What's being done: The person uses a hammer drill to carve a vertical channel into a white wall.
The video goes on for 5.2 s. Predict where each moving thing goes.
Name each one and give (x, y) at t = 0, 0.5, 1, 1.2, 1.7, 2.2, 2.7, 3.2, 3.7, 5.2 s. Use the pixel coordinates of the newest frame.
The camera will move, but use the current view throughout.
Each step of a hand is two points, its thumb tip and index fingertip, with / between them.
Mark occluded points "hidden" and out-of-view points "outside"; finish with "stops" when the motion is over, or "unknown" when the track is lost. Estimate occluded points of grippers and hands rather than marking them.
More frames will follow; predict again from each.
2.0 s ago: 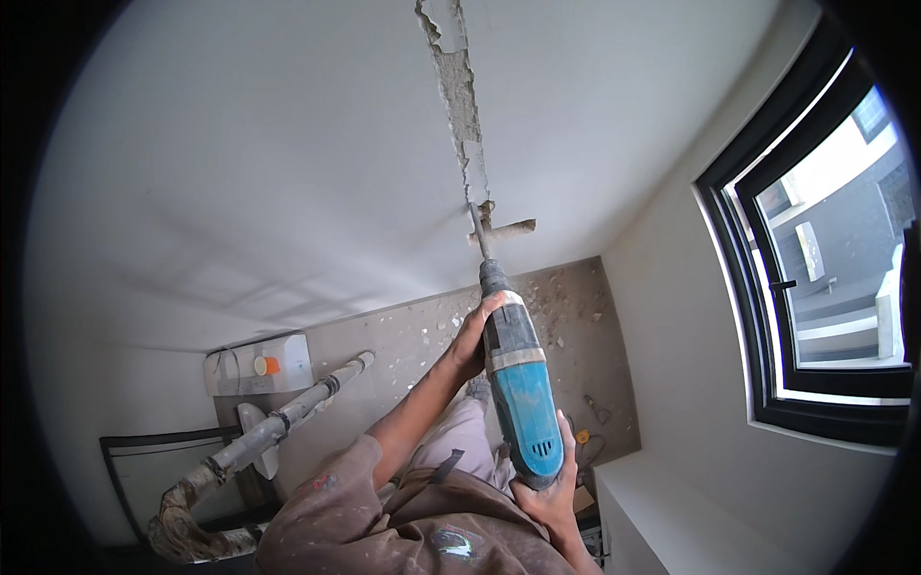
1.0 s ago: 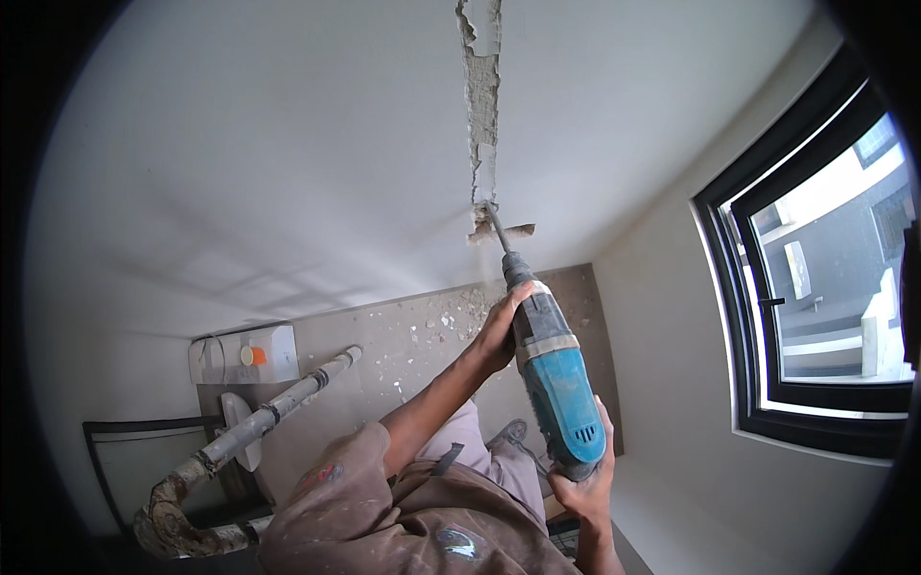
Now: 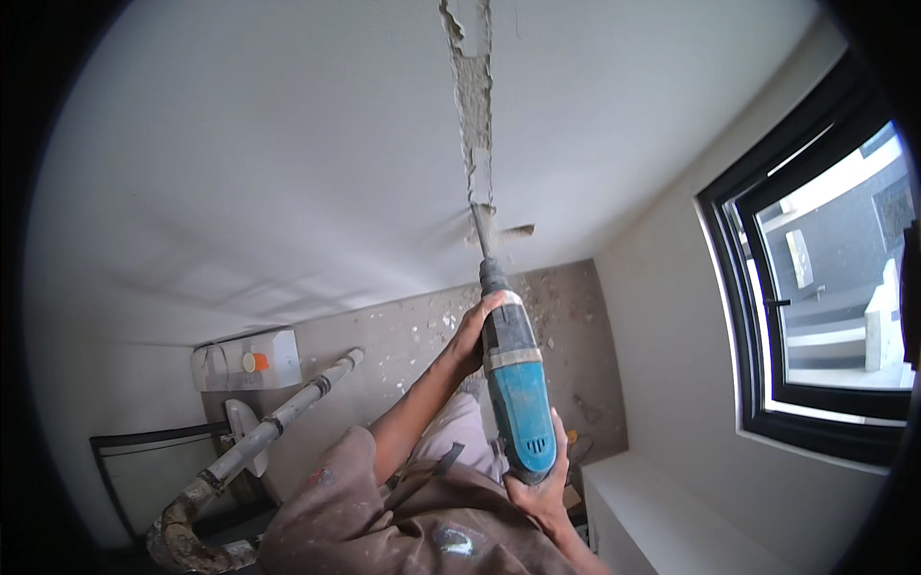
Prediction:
teal and black hammer drill: (514, 365) (533, 363) (521, 378) (515, 388) (506, 372) (509, 383) (502, 359) (490, 378) (481, 343) (519, 375)
left hand: (498, 295)/(518, 310) (511, 292)/(533, 302) (502, 298)/(525, 315) (496, 305)/(517, 324) (487, 294)/(509, 315) (497, 311)/(504, 327) (483, 281)/(499, 308) (474, 303)/(493, 335) (466, 273)/(490, 309) (516, 308)/(515, 319)
right hand: (516, 475)/(553, 410) (542, 480)/(577, 411) (520, 487)/(567, 423) (511, 495)/(558, 438) (504, 470)/(547, 416) (510, 479)/(548, 427) (500, 462)/(549, 407) (487, 491)/(536, 427) (468, 453)/(520, 394) (519, 471)/(551, 419)

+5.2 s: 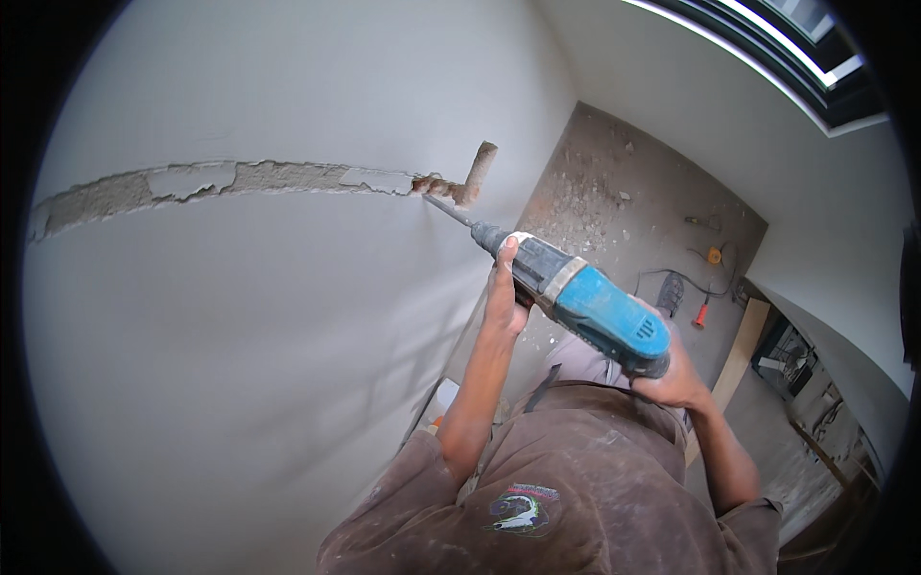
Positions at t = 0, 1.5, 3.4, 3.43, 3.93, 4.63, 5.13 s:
teal and black hammer drill: (566, 289) (498, 293) (525, 257) (521, 252) (570, 295) (550, 291) (525, 287)
left hand: (506, 238)/(528, 239) (451, 248)/(498, 255) (453, 215)/(492, 205) (450, 213)/(490, 202) (485, 245)/(519, 232) (471, 242)/(507, 225) (443, 238)/(482, 221)
right hand: (636, 377)/(631, 300) (553, 392)/(557, 312) (635, 361)/(604, 268) (635, 355)/(602, 263) (674, 401)/(656, 310) (659, 397)/(638, 303) (640, 403)/(615, 304)

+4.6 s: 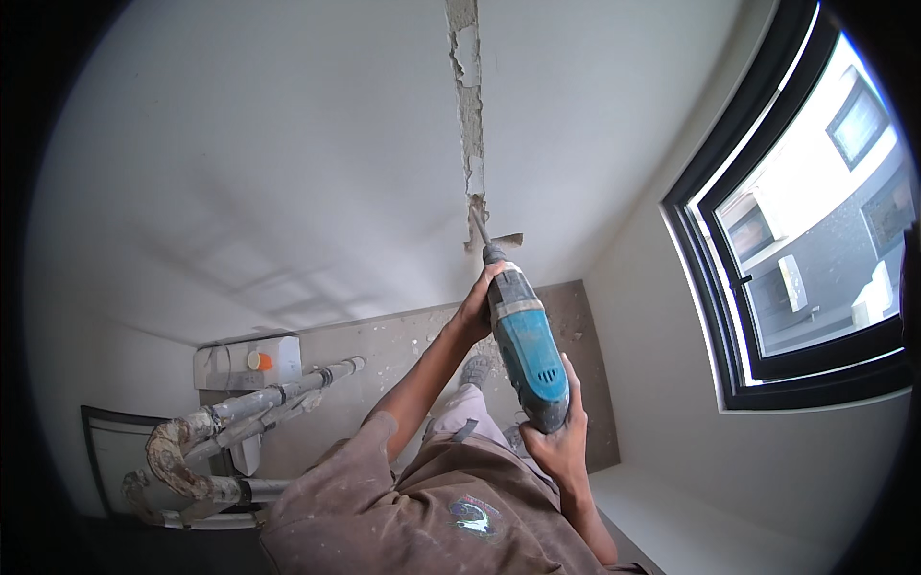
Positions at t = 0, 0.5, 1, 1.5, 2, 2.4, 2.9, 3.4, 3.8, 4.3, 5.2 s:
teal and black hammer drill: (520, 316) (514, 301) (535, 320) (534, 289) (518, 326) (507, 305) (520, 329) (521, 301) (553, 236) (517, 328) (512, 329)
left hand: (500, 259)/(521, 274) (491, 242)/(513, 258) (510, 257)/(533, 272) (508, 236)/(531, 250) (499, 265)/(516, 277) (491, 246)/(510, 264) (501, 266)/(522, 280) (497, 240)/(523, 256) (505, 187)/(546, 199) (493, 260)/(516, 279) (491, 259)/(511, 278)
right hand: (533, 417)/(565, 353) (525, 406)/(561, 338) (551, 431)/(578, 362) (552, 390)/(583, 324) (522, 423)/(561, 365) (515, 406)/(553, 343) (532, 438)/(564, 373) (532, 406)/(569, 335) (610, 327)/(610, 249) (528, 432)/(565, 368) (514, 420)/(555, 369)

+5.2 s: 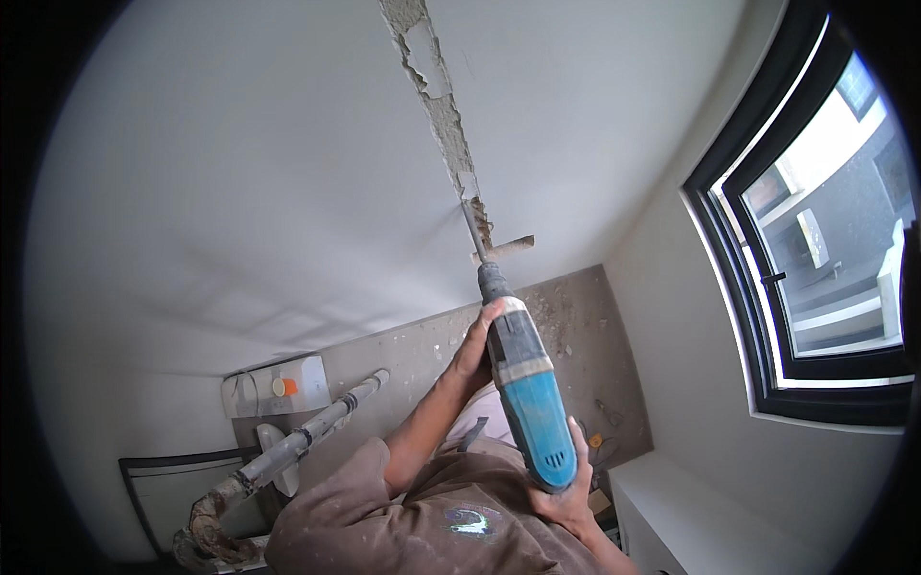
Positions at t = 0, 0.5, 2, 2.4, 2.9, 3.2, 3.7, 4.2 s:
left hand: (496, 300)/(521, 314) (498, 308)/(531, 326) (501, 304)/(528, 317) (500, 304)/(526, 320) (487, 279)/(519, 302) (503, 298)/(532, 317) (504, 279)/(537, 299) (500, 302)/(531, 320)
right hand: (533, 470)/(574, 417) (537, 493)/(580, 435) (545, 492)/(583, 429) (539, 494)/(579, 436) (529, 477)/(570, 409) (540, 498)/(583, 433) (552, 482)/(592, 415) (548, 501)/(588, 434)

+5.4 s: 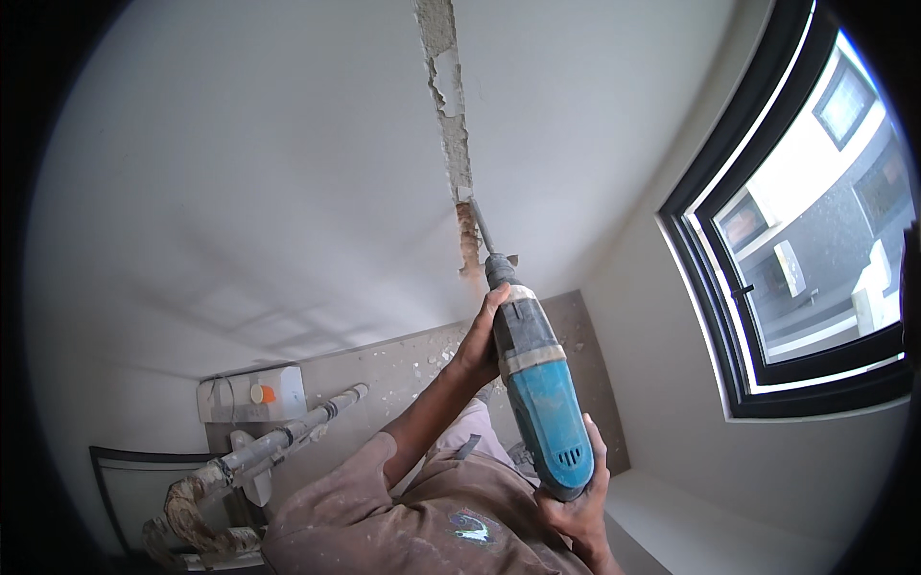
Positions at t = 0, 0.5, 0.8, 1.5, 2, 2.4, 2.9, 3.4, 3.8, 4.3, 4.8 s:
teal and black hammer drill: (534, 367) (587, 293) (586, 238) (507, 359) (500, 333) (544, 360) (562, 315) (577, 223) (574, 317) (526, 353) (517, 339)
left hand: (502, 283)/(530, 302) (527, 229)/(561, 242) (517, 192)/(554, 201) (470, 278)/(511, 303) (466, 258)/(509, 285) (504, 278)/(536, 296) (509, 239)/(542, 254) (500, 171)/(543, 172) (510, 234)/(556, 244) (482, 269)/(522, 289) (475, 263)/(514, 286)
right hand: (544, 484)/(584, 416) (648, 422)/(659, 332) (675, 329)/(667, 251) (526, 487)/(561, 412) (521, 467)/(555, 381) (567, 490)/(605, 410) (607, 456)/(636, 356) (685, 327)/(673, 213) (630, 451)/(652, 349) (552, 482)/(587, 405) (542, 466)/(574, 389)

